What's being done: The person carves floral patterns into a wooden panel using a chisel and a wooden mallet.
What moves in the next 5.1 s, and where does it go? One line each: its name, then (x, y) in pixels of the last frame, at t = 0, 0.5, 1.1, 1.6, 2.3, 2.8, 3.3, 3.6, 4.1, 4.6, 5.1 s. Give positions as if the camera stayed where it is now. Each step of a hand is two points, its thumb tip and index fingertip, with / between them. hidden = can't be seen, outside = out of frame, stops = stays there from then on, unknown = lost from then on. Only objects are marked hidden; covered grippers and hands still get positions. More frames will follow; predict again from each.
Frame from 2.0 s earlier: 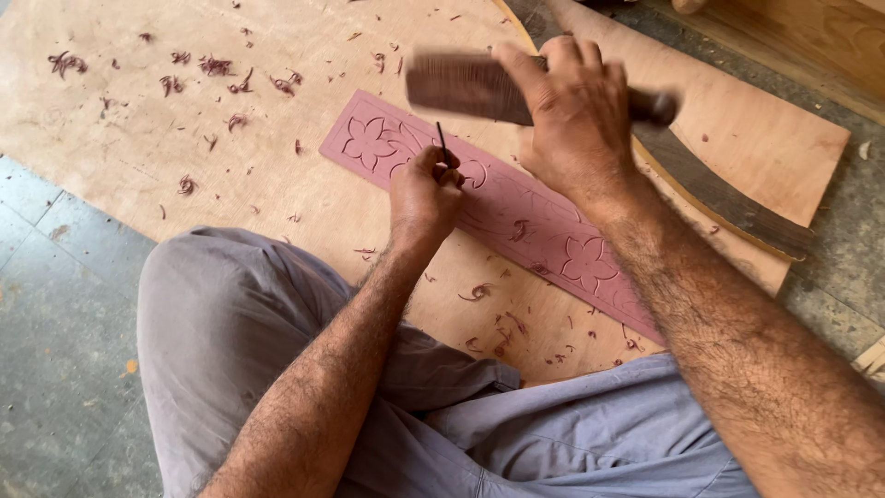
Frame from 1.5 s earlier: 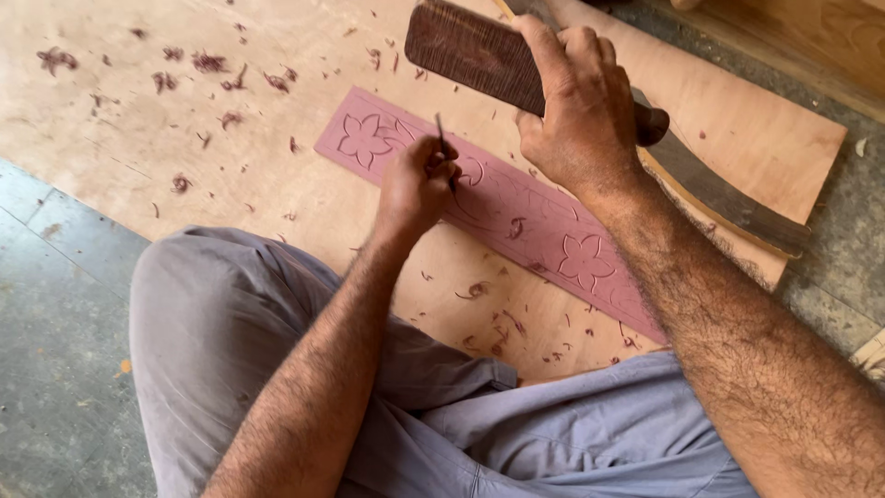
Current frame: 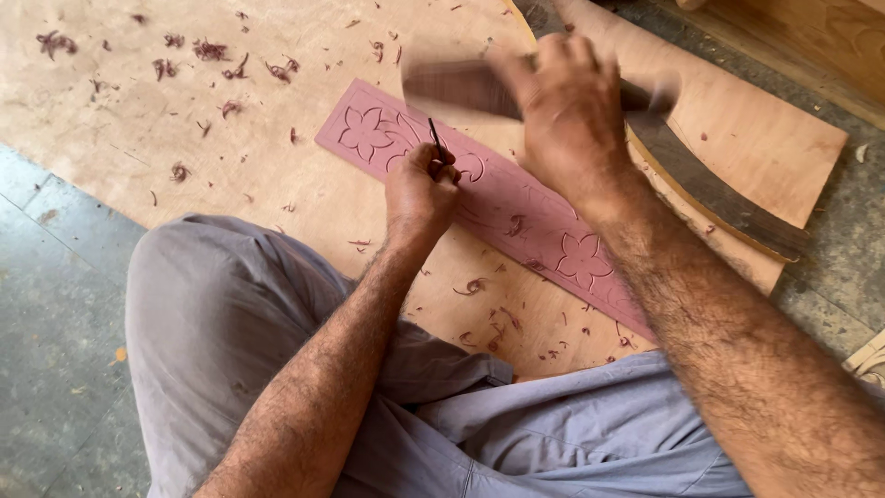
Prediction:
dark wooden mallet: (523, 90) (515, 93) (498, 98) (500, 103) (577, 56) (634, 45) (594, 135) (585, 143) (570, 149) (563, 154) (566, 145)
thin metal chisel: (438, 148) (436, 154) (435, 166) (439, 174) (404, 138) (464, 80) (497, 132) (501, 143) (502, 147) (504, 139) (500, 139)
left hand: (445, 173)/(450, 167) (448, 177)/(451, 171) (450, 180)/(451, 178) (452, 183)/(450, 181) (427, 132)/(423, 128) (454, 88)/(473, 68) (480, 122)/(513, 130) (482, 139)/(504, 158) (486, 148)/(506, 159) (483, 148)/(500, 155) (484, 157)/(498, 153)
right hand: (532, 111)/(502, 44) (519, 110)/(487, 49) (512, 112)/(475, 49) (504, 115)/(472, 57) (559, 125)/(581, 37) (590, 90)/(645, 17) (546, 158)/(594, 138) (538, 165)/(590, 136) (529, 167)/(592, 105) (529, 173)/(585, 115) (530, 166)/(588, 105)

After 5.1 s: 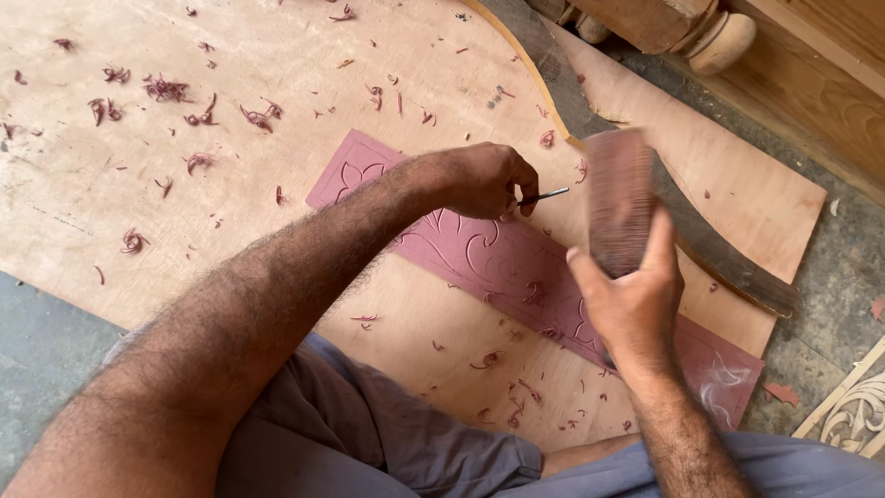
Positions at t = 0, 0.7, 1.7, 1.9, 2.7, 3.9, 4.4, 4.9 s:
thin metal chisel: (527, 201) (525, 193) (527, 178) (536, 197) (533, 214) (522, 213) (523, 205) (515, 192)
left hand: (508, 220)/(522, 215) (503, 210)/(518, 206) (511, 191)/(531, 189) (511, 208)/(534, 211) (509, 217)/(524, 226) (505, 223)/(517, 230) (501, 215)/(513, 225) (493, 203)/(504, 215)
right hand: (576, 249)/(644, 192) (576, 254)/(635, 189) (569, 263)/(617, 198) (578, 264)/(624, 201) (574, 244)/(657, 192) (566, 249)/(652, 194) (569, 251)/(645, 200) (572, 248)/(647, 190)

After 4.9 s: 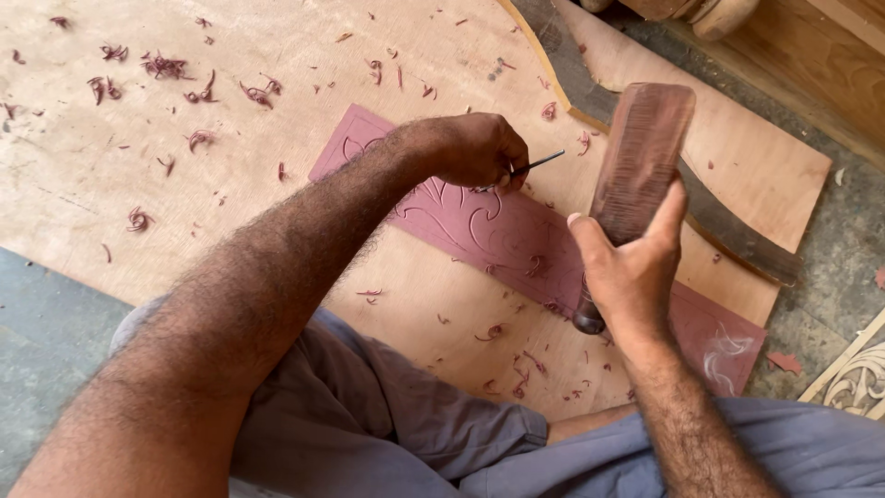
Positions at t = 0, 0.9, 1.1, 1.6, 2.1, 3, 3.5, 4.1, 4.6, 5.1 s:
dark wooden mallet: (633, 191) (629, 195) (621, 195) (628, 184) (620, 170) (595, 167) (596, 156) (613, 135) (601, 120) (590, 94)
thin metal chisel: (520, 170) (512, 163) (506, 161) (502, 160) (497, 154) (489, 152) (485, 153) (483, 150) (478, 147) (471, 146)
left hand: (498, 182)/(509, 194) (492, 181)/(504, 184) (491, 181)/(502, 184) (488, 181)/(498, 179) (485, 178)/(496, 174) (475, 172)/(487, 174) (471, 173)/(483, 171) (470, 172)/(481, 171) (467, 169)/(479, 166) (471, 175)/(477, 167)
right hand: (577, 223)/(653, 162) (583, 225)/(648, 163) (584, 225)/(649, 154) (587, 216)/(653, 147) (585, 211)/(647, 134) (582, 208)/(620, 123) (589, 204)/(624, 116) (583, 195)/(623, 102) (582, 181)/(610, 87) (583, 163)/(599, 58)

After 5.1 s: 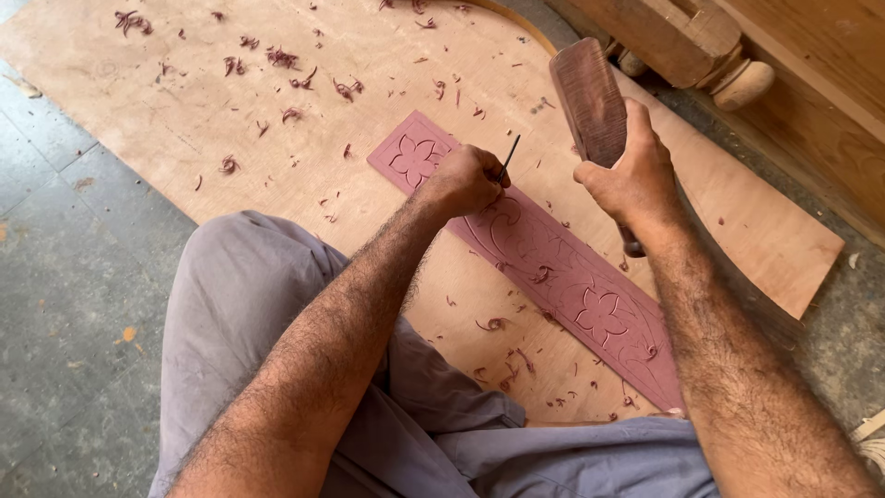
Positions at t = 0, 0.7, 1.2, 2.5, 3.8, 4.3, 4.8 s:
dark wooden mallet: (600, 131) (590, 151) (658, 167) (695, 320) (656, 173) (623, 180) (604, 193)
thin metal chisel: (502, 169) (461, 158) (488, 213) hidden (540, 189) (541, 190) (534, 185)
left hand: (498, 192)/(505, 188) (465, 176)/(472, 175) (496, 232)/(489, 217) (581, 381)/(585, 376) (519, 194)/(536, 200) (518, 191)/(535, 200) (509, 187)/(528, 195)
right hand: (589, 185)/(611, 106) (584, 197)/(600, 124) (656, 233)/(672, 139) (688, 354)/(692, 297) (616, 198)/(672, 159) (586, 209)/(647, 154) (586, 218)/(643, 157)

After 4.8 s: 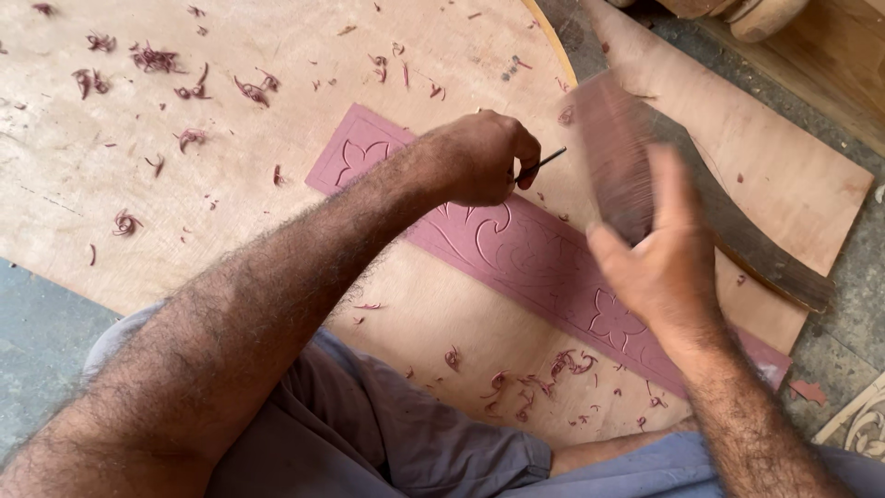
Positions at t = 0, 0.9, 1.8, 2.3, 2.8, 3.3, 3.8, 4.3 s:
dark wooden mallet: (622, 187) (642, 175) (613, 184) (584, 205) (574, 203) (624, 183) (765, 220) (668, 216)
thin metal chisel: (526, 173) (517, 165) (501, 162) (448, 129) (385, 177) (485, 256) (541, 277) (552, 348)
left hand: (494, 179)/(520, 186) (494, 188)/(510, 181) (480, 190)/(492, 184) (447, 143)/(454, 137) (390, 181)/(388, 185) (469, 277)/(467, 265) (537, 286)/(531, 274) (535, 358)/(534, 340)
right hand: (600, 222)/(673, 137) (612, 225)/(670, 134) (588, 233)/(633, 138) (578, 255)/(604, 176) (567, 247)/(603, 167) (604, 239)/(646, 158) (736, 281)/(787, 190) (655, 266)/(667, 179)

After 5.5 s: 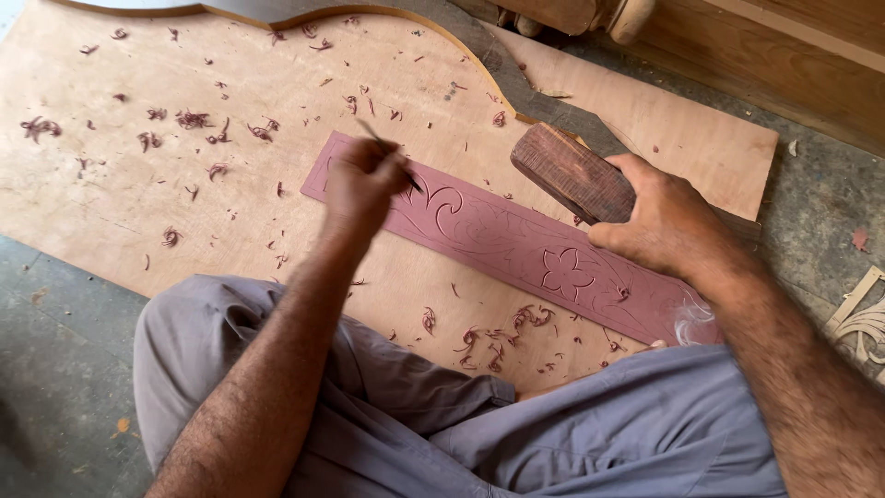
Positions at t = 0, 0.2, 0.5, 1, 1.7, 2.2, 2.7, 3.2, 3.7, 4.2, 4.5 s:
dark wooden mallet: (595, 187) (598, 191) (590, 192) (567, 201) (540, 185) (551, 171) (558, 168) (551, 174) (560, 186) (578, 209) (573, 228)
thin metal chisel: (389, 154) (291, 118) (399, 208) (434, 215) (433, 211) (465, 190) (466, 187) (478, 191) (485, 196) (488, 208) (492, 215)
left hand: (399, 153)/(401, 148) (321, 122)/(318, 112) (407, 198)/(397, 195) (447, 206)/(438, 210) (446, 205)/(439, 207) (467, 201)/(466, 177) (466, 201)/(471, 190) (470, 200)/(478, 195) (475, 215)/(483, 206) (473, 217)/(486, 218) (476, 224)/(489, 224)
right hand: (599, 237)/(611, 164) (603, 242)/(613, 168) (596, 241)/(609, 168) (580, 250)/(582, 176) (544, 225)/(537, 143) (561, 219)/(564, 137) (560, 209)/(577, 132) (554, 209)/(552, 129) (557, 231)/(579, 150) (549, 255)/(605, 185) (543, 260)/(608, 200)

